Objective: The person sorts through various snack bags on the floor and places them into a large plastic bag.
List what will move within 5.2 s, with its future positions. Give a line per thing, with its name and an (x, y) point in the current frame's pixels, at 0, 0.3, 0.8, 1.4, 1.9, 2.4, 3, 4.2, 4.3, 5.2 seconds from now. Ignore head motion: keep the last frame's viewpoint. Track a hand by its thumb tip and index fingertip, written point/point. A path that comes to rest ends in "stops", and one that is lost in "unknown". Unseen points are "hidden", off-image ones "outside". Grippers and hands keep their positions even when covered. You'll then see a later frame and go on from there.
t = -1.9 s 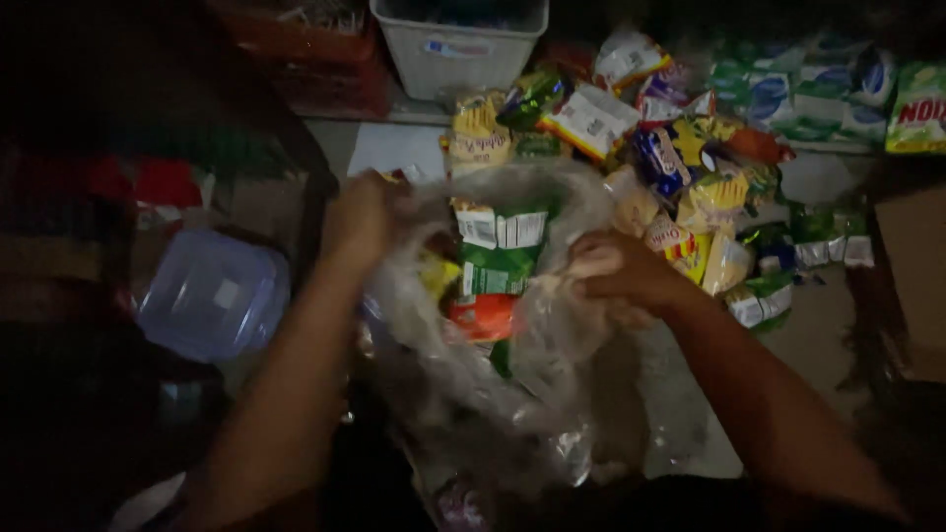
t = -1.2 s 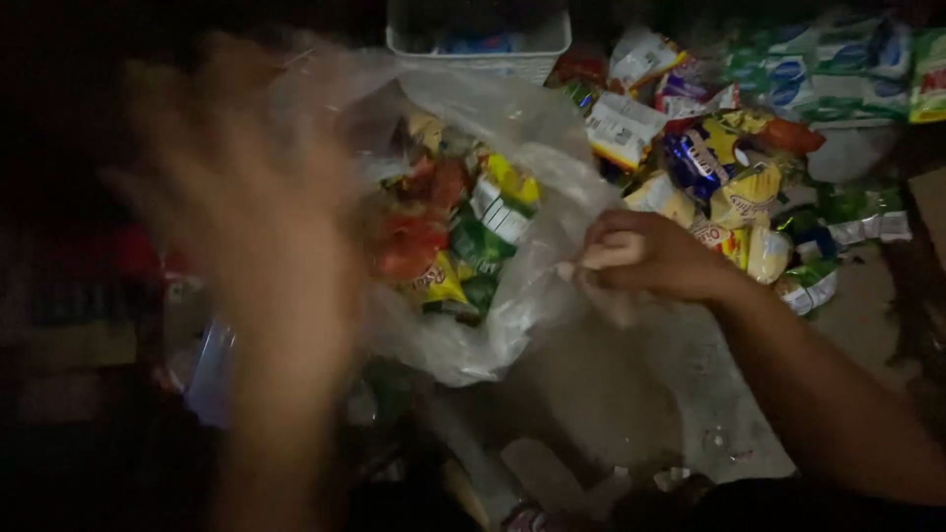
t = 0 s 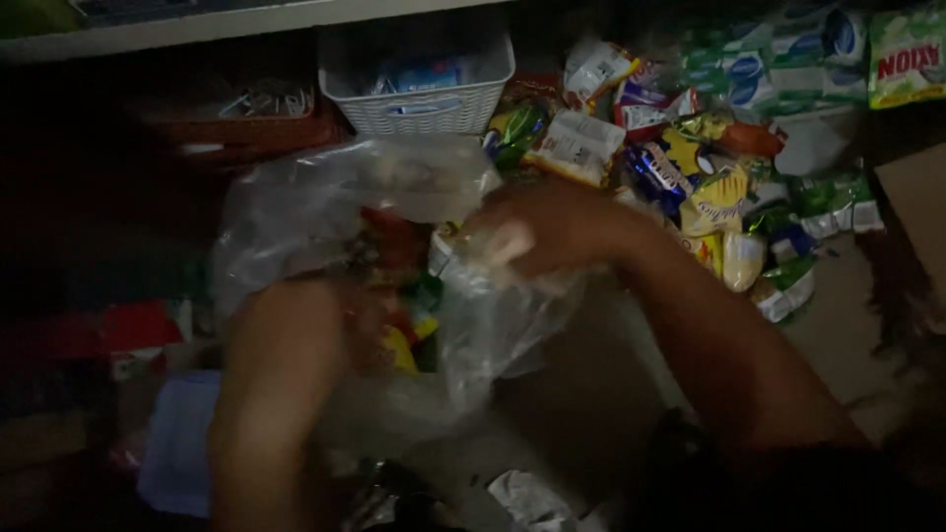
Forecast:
large clear plastic bag: (392, 281) (414, 269) stops
beige wiping cloth: (506, 247) (713, 51) (685, 74) (667, 129) (626, 86) (634, 62) (592, 92) (563, 129) (565, 127) (558, 116)
yellow Potato Fries snack bag: (629, 199) (632, 203) (670, 251) (521, 93) (501, 139) (538, 139) (485, 102) (510, 166) (520, 182) (444, 170)
left hand: (516, 351)/(528, 296) (680, 272)/(669, 237) (700, 249)/(681, 211) (592, 194)/(507, 92) (531, 208)/(441, 83) (537, 212)/(499, 130) (516, 181)/(470, 108) (545, 190)/(504, 132) (548, 196)/(492, 125) (376, 172)/(422, 119)
right hand: (501, 252)/(468, 210) (739, 49)/(738, 18) (713, 81)/(699, 37) (624, 224)/(650, 124) (644, 54)/outside (628, 43)/(628, 29) (608, 40)/(580, 35) (545, 158)/(557, 126) (548, 151)/(557, 124) (518, 171)/(517, 151)

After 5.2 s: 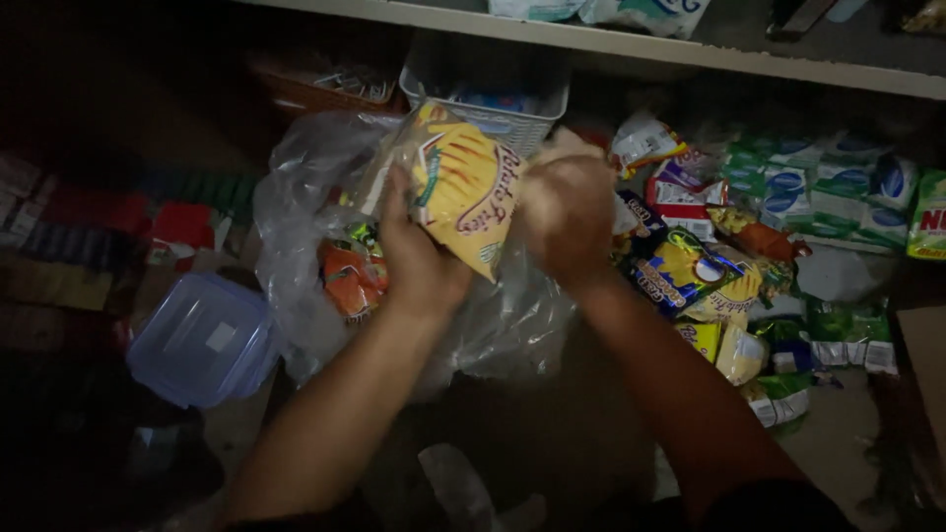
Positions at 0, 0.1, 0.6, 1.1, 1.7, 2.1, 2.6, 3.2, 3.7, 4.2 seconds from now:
beige wiping cloth: (562, 170) (581, 172) (533, 185) (623, 197) (682, 162) (692, 196) (648, 240) (693, 192) (580, 160) (503, 200)
yellow Potato Fries snack bag: (451, 185) (452, 181) (469, 182) (384, 238) (366, 235) stops
Oishi Prawn Crackers bag: hidden hidden (607, 213) (607, 213) (607, 213) (607, 213) (613, 233) (676, 139) (565, 211) (553, 176)
left hand: (391, 166)/(445, 137) (387, 164)/(440, 136) (431, 175)/(486, 161) (380, 200)/(326, 151) (655, 187)/(636, 147) (597, 215)/(536, 196) (594, 245)/(544, 220) (639, 186)/(596, 139) (543, 245)/(517, 189) (530, 244)/(518, 208)
right hand: (517, 207)/(519, 189) (549, 174)/(546, 164) (475, 225)/(488, 197) (662, 155)/(644, 150) (661, 171)/(660, 145) (696, 189)/(698, 183) (640, 230)/(642, 209) (693, 187)/(684, 181) (537, 183)/(556, 150) (471, 240)/(478, 205)

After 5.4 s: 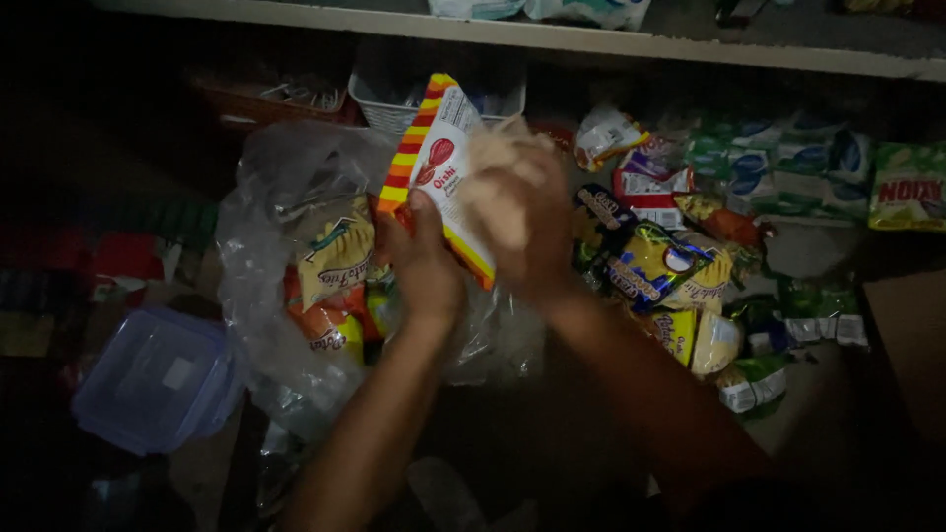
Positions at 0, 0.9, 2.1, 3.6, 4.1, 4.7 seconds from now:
beige wiping cloth: (506, 177) (590, 156) (504, 208) (623, 226) (614, 218) (673, 191)
Oishi Prawn Crackers bag: (448, 177) (498, 221) (436, 173) (391, 254) stops
blue and green snack bag: (598, 291) (598, 291) (598, 291) (598, 291) (598, 291) (581, 267)
left hand: (415, 202)/(435, 182) (508, 241)/(489, 182) (377, 196)/(431, 173) (597, 313)/(595, 301) (549, 327)/(550, 311) (557, 280)/(538, 249)
right hand: (519, 175)/(530, 153) (546, 188)/(551, 149) (438, 258)/(446, 235) (592, 241)/(590, 216) (600, 210)/(606, 187) (658, 179)/(658, 165)

